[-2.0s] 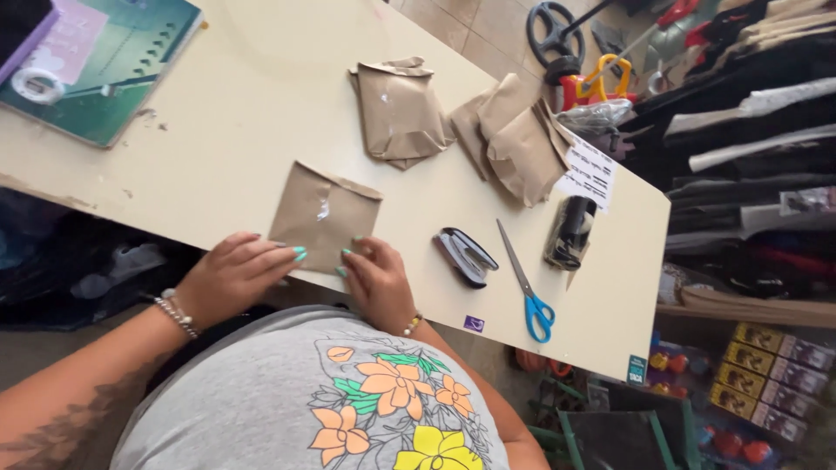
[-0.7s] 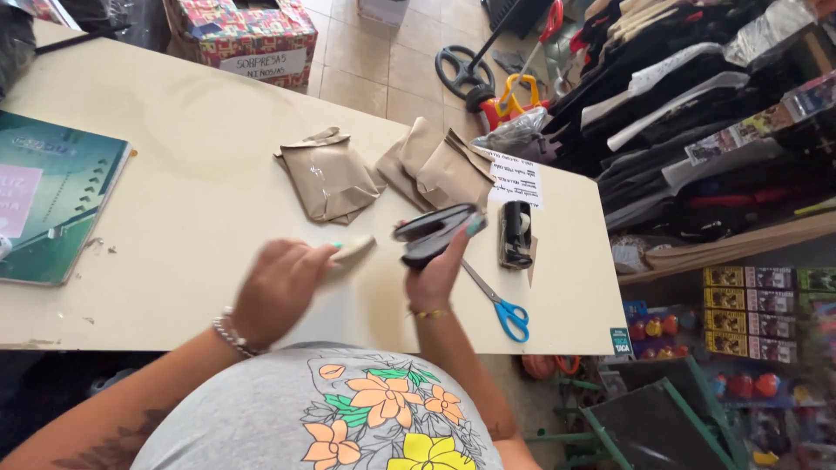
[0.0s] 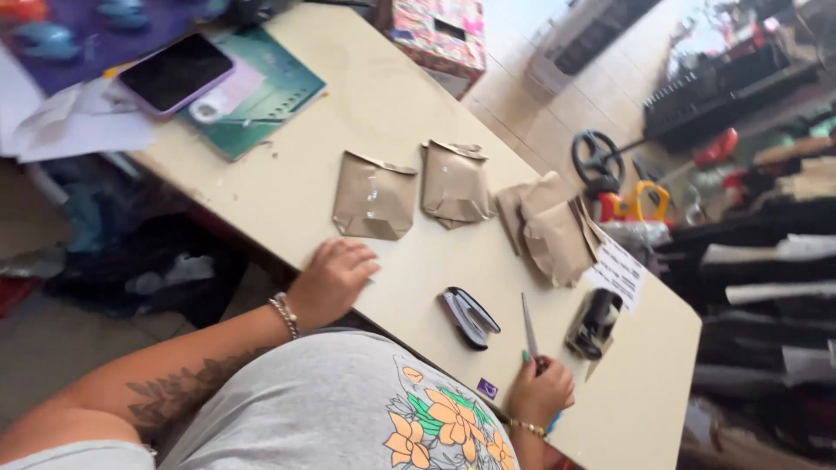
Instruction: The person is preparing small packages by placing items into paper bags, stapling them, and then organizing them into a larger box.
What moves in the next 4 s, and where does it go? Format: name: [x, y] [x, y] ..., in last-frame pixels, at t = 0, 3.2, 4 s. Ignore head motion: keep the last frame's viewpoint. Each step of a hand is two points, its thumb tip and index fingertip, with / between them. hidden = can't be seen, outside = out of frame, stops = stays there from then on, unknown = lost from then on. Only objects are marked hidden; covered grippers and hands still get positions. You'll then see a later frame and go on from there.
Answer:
brown paper packet: [374, 197] [374, 197] [406, 174]
bunch of brown paper packets: [559, 239] [559, 239] [562, 284]
left hand: [368, 275]/[377, 268] [344, 196]/[290, 155] [411, 175]/[407, 167]
right hand: [529, 356]/[541, 362] [546, 303]/[551, 307] [572, 282]/[611, 282]

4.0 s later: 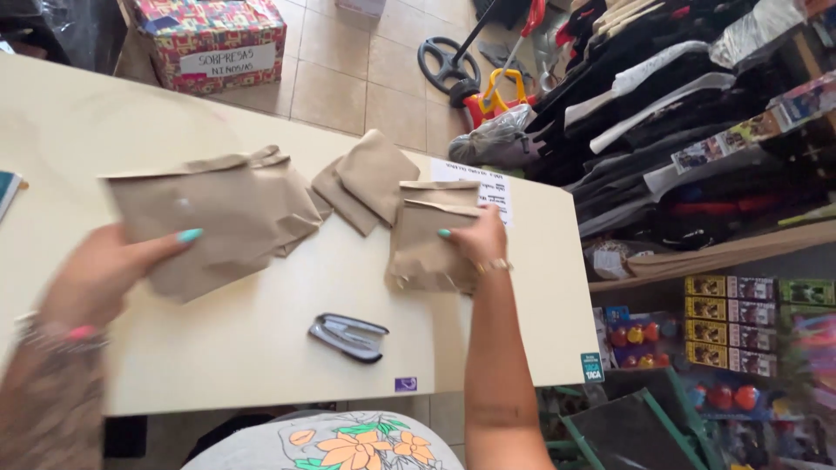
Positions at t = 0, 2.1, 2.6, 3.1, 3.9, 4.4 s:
bunch of brown paper packets: [435, 239] [434, 371] [592, 462] [654, 428] [621, 303] [624, 262]
left hand: [189, 237]/[190, 222] [413, 325]/[391, 338] [610, 459]/[599, 425] [665, 431]/[642, 392] [650, 307]/[614, 283] [633, 272]/[591, 262]
right hand: [443, 232]/[478, 211] [472, 408]/[478, 382] outside [659, 444]/[661, 427] [616, 318]/[611, 302] [642, 269]/[618, 240]

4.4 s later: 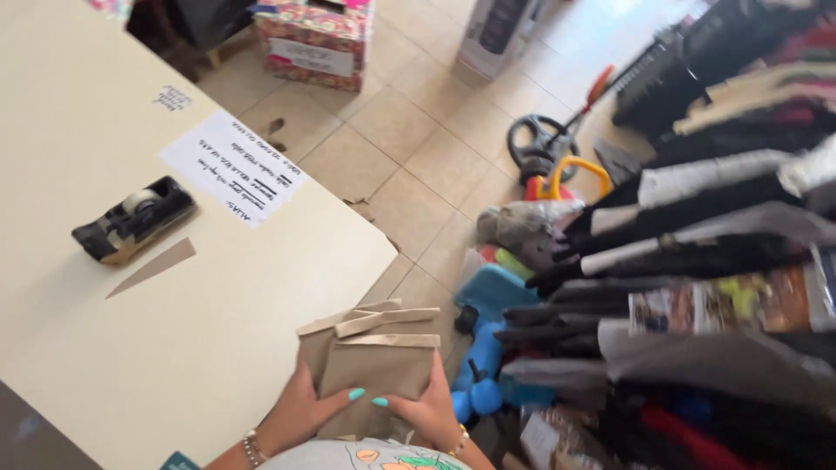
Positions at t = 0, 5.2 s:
right hand: [380, 398]/[411, 344] outside

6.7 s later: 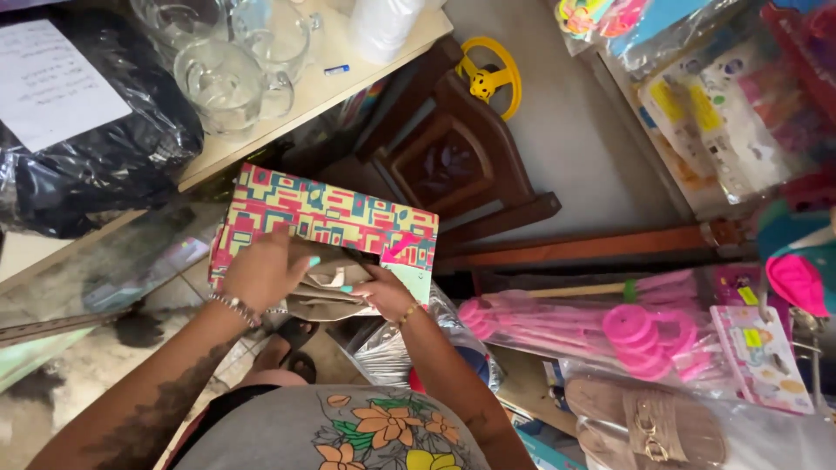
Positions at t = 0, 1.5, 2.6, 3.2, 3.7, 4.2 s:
bunch of brown paper packets: [324, 283] [324, 275] [319, 270] [321, 275] [318, 278] [316, 265]
left hand: [315, 270]/[296, 263] outside outside outside outside outside
right hand: [346, 290]/[352, 264] [328, 287]/[326, 273] [327, 284]/[328, 263] [339, 268]/[346, 259] [332, 278]/[317, 271] [339, 302]/[321, 278]

